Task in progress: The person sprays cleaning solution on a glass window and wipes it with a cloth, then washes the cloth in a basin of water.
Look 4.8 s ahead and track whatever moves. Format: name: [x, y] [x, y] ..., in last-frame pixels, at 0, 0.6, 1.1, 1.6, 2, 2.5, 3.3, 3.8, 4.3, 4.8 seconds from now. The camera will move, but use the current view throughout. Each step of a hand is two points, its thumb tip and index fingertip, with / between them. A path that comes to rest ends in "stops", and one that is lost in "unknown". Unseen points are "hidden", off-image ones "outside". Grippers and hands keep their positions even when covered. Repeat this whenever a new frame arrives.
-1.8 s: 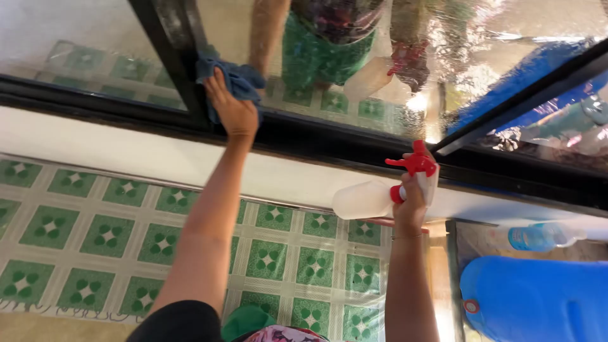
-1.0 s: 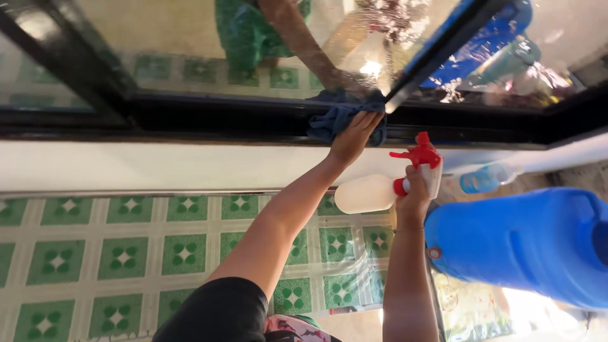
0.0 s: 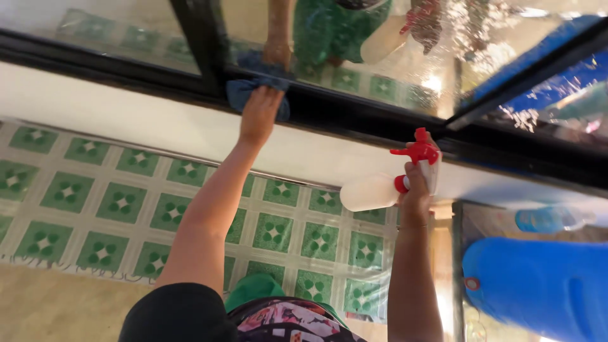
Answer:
dark blue cloth: [255, 97] [249, 94] [388, 132] [246, 93] [241, 91] [225, 97] [325, 118] [419, 139] [457, 117] [573, 53]
white spray bottle with red trigger: [392, 185] [362, 185] [412, 203] [384, 195] [339, 196] [312, 194] [338, 235] [419, 265] [461, 236] [599, 181]
left hand: [278, 107]/[285, 92] [258, 88]/[253, 81] [400, 135]/[401, 128] [254, 85]/[246, 77] [245, 86]/[236, 76] [234, 91]/[234, 79] [336, 121]/[332, 112] [425, 144]/[434, 129] [455, 139]/[468, 134] [589, 56]/[598, 47]
right hand: [408, 167]/[425, 136] [375, 166]/[384, 136] [428, 188]/[442, 163] [399, 175]/[411, 149] [345, 177]/[341, 155] [312, 175]/[306, 152] [342, 218]/[347, 198] [428, 251]/[434, 232] [471, 223]/[478, 203] outside

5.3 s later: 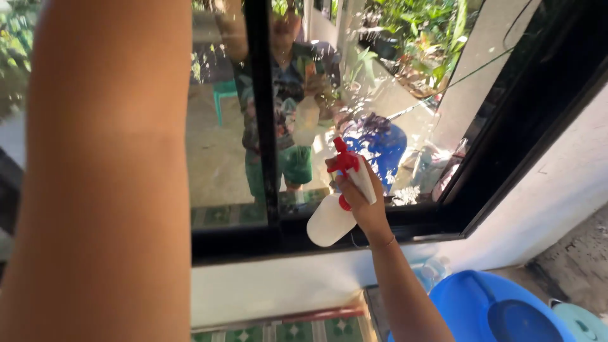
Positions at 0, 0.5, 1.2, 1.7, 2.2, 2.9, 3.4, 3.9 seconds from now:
dark blue cloth: hidden hidden [260, 86] [295, 93] [344, 120] [309, 154] [283, 233] [296, 251]
white spray bottle with red trigger: [342, 206] [364, 217] [402, 219] [420, 204] [458, 215] [374, 257] [345, 304] [379, 316]
right hand: [340, 177]/[341, 155] [365, 187]/[366, 170] [410, 183]/[417, 178] [425, 160]/[439, 161] [480, 174]/[493, 175] [374, 234]/[386, 224] [346, 271]/[351, 265] [395, 279]/[395, 282]

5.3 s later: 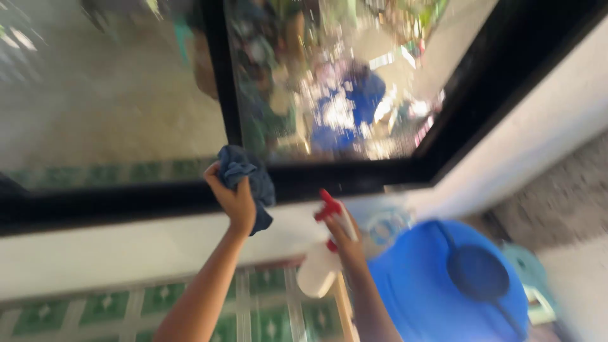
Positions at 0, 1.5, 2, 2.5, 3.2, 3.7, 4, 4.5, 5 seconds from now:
dark blue cloth: [245, 182] [281, 156] [297, 108] [323, 32] [299, 37] [329, 90] [344, 115] [357, 47] outside
white spray bottle with red trigger: [327, 253] [358, 213] [346, 198] [359, 184] [372, 194] [386, 183] [387, 168] [432, 120] [476, 72]
left hand: [241, 172]/[222, 162] [288, 145]/[265, 127] unknown
right hand: [329, 220]/[330, 207] [365, 187]/[358, 183] [349, 175]/[345, 166] [368, 161]/[365, 151] [378, 168]/[377, 154] [392, 159]/[392, 146] [395, 143]/[393, 132] [449, 81]/[448, 70] [513, 17]/[509, 6]

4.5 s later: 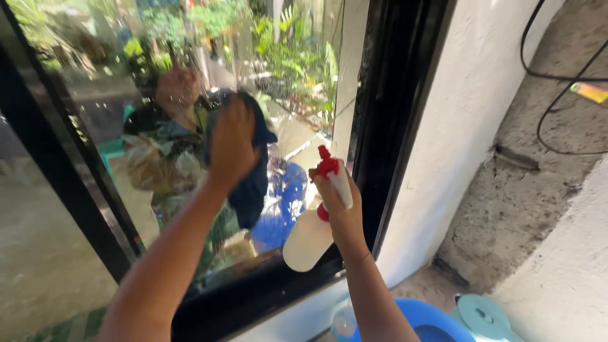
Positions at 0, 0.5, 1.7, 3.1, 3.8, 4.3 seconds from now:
dark blue cloth: [245, 160] [240, 15] [303, 71] [356, 58] [346, 163] [367, 66]
white spray bottle with red trigger: [319, 219] [339, 169] [382, 148] [423, 182] [453, 203] [457, 199]
left hand: [257, 152]/[247, 110] outside [314, 59]/[311, 11] [372, 40]/[384, 3] [347, 144]/[358, 123] [389, 39]/[386, 23]
right hand: [318, 182]/[319, 170] [344, 127]/[342, 117] [379, 108]/[378, 106] [419, 150]/[411, 142] [445, 174]/[437, 162] [444, 169]/[437, 158]

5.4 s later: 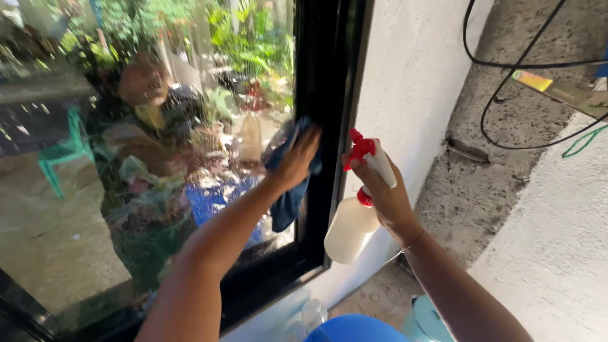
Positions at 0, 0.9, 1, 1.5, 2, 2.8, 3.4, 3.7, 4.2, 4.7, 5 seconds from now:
dark blue cloth: [293, 173] [295, 180] [289, 206] [278, 270] [214, 315] [268, 268] [232, 298] outside outside outside outside
white spray bottle with red trigger: [360, 205] [374, 258] [373, 260] [349, 275] [363, 285] [361, 273] [350, 293] [308, 312] outside outside outside
left hand: [307, 163]/[317, 137] [291, 155]/[287, 155] [295, 189]/[289, 161] [293, 261]/[298, 250] [229, 297]/[233, 285] [282, 271]/[290, 257] [243, 299]/[257, 281] outside/[174, 326] outside outside outside/[183, 340]
right hand: [355, 162]/[351, 154] [369, 220]/[368, 205] [367, 222]/[367, 208] [342, 241]/[342, 225] [355, 254]/[356, 234] [353, 251]/[352, 232] [344, 267]/[343, 245] [300, 278]/[303, 260] outside/[290, 325] outside outside

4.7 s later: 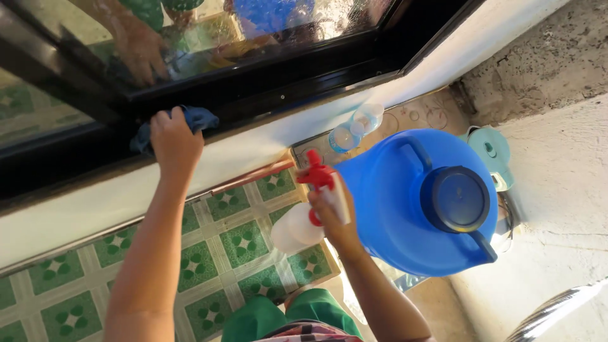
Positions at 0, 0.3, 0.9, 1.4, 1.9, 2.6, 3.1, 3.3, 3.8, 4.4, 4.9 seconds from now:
dark blue cloth: [179, 127] [239, 109] [343, 75] [266, 100] [209, 123] [161, 139] [297, 94] [234, 108] [244, 107] [402, 49] hidden
white spray bottle with red trigger: [308, 219] [319, 199] [343, 198] [328, 203] [271, 238] [283, 245] [324, 249] [323, 251] [294, 265] [427, 238] [517, 174]
left hand: [198, 129]/[182, 116] [257, 107]/[255, 101] [362, 74]/[367, 69] [283, 105]/[283, 91] [219, 110]/[221, 115] [176, 110]/[160, 107] [318, 89]/[325, 74] [240, 100]/[239, 102] [235, 114]/[223, 104] [422, 13]/outside unknown
right hand: [316, 191]/[314, 167] [320, 175]/[320, 157] [346, 187]/[361, 163] [338, 179]/[344, 161] [276, 210]/[279, 194] [289, 212]/[292, 194] [334, 219]/[340, 200] [330, 221]/[334, 202] [299, 236]/[300, 217] [466, 206]/[474, 170] [579, 132]/[583, 96]

